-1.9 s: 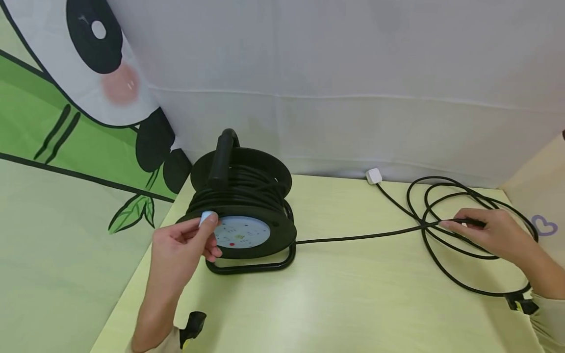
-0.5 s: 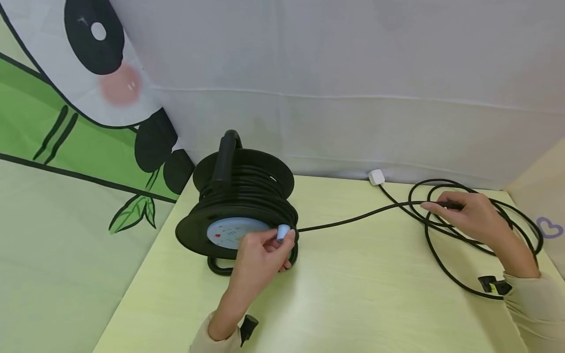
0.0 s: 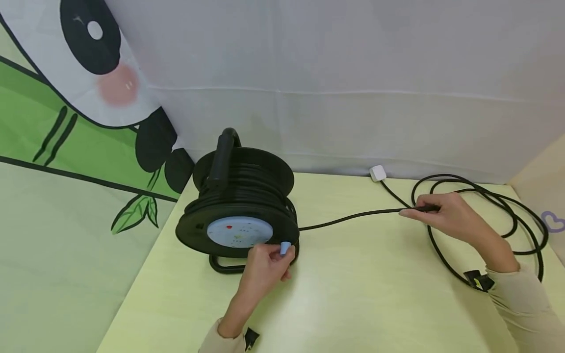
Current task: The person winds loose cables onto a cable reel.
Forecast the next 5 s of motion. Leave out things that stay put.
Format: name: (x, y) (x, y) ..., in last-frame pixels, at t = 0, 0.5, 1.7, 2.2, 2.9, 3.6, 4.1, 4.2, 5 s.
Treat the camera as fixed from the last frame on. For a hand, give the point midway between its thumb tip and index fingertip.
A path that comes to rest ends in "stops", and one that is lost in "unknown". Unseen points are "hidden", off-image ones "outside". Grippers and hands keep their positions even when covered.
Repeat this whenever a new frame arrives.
black cable with white plug: (455, 216) (457, 223) (462, 221) (460, 227) (456, 226) (454, 224) (453, 222) (453, 221) (457, 226)
left hand: (285, 257) (265, 265) (207, 255) (190, 245) (192, 229) (225, 222) (251, 226) (254, 226) (290, 244)
right hand: (406, 217) (383, 229) (438, 217) (475, 220) (453, 222) (419, 222) (407, 221) (407, 221) (393, 227)

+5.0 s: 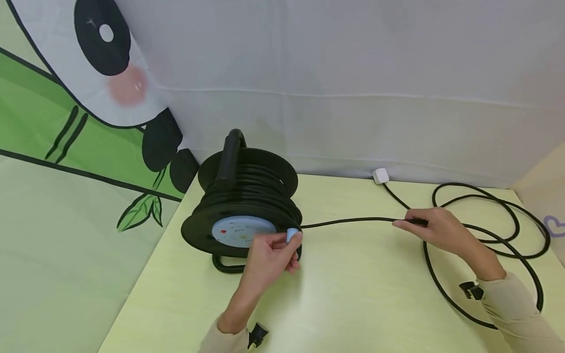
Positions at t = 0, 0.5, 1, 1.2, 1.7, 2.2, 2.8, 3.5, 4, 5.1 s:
black cable with white plug: (459, 227) (457, 228) (450, 222) (450, 221) (449, 217) (448, 213) (445, 216) (442, 217) (443, 216) (449, 221)
left hand: (293, 243) (289, 257) (270, 263) (259, 263) (224, 258) (198, 245) (195, 229) (227, 220) (251, 224) (290, 253)
right hand: (395, 228) (386, 233) (408, 228) (418, 227) (438, 221) (468, 220) (455, 225) (418, 225) (408, 226) (404, 233)

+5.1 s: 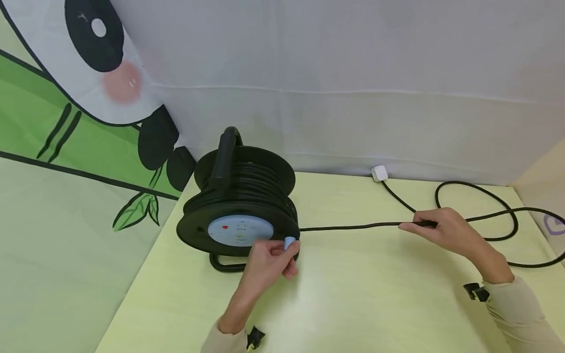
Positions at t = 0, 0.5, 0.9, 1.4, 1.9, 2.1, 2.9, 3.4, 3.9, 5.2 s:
black cable with white plug: (448, 220) (449, 220) (441, 214) (439, 213) (438, 216) (438, 217) (426, 217) (421, 219) (420, 219) (403, 214)
left hand: (289, 252) (266, 262) (239, 261) (199, 251) (190, 241) (188, 238) (208, 224) (231, 221) (265, 226) (281, 261)
right hand: (403, 232) (413, 229) (443, 221) (477, 218) (464, 224) (457, 225) (424, 226) (408, 229) (402, 230) (390, 224)

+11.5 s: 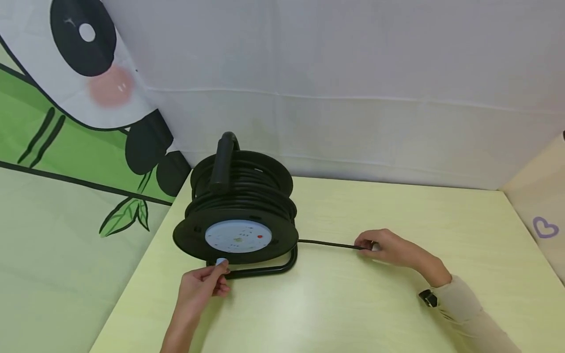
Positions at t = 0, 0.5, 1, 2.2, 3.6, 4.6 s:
black cable with white plug: (338, 245) (330, 245) (319, 255) (295, 252) hidden hidden
left hand: (221, 266) (204, 259) (184, 253) (184, 235) (217, 229) (261, 239)
right hand: (350, 251) (337, 249) (320, 255) (319, 253) (355, 253) (390, 263)

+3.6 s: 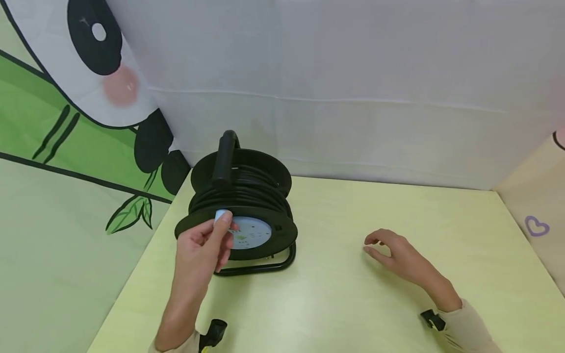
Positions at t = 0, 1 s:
left hand: (227, 222) (269, 231)
right hand: (356, 247) (391, 256)

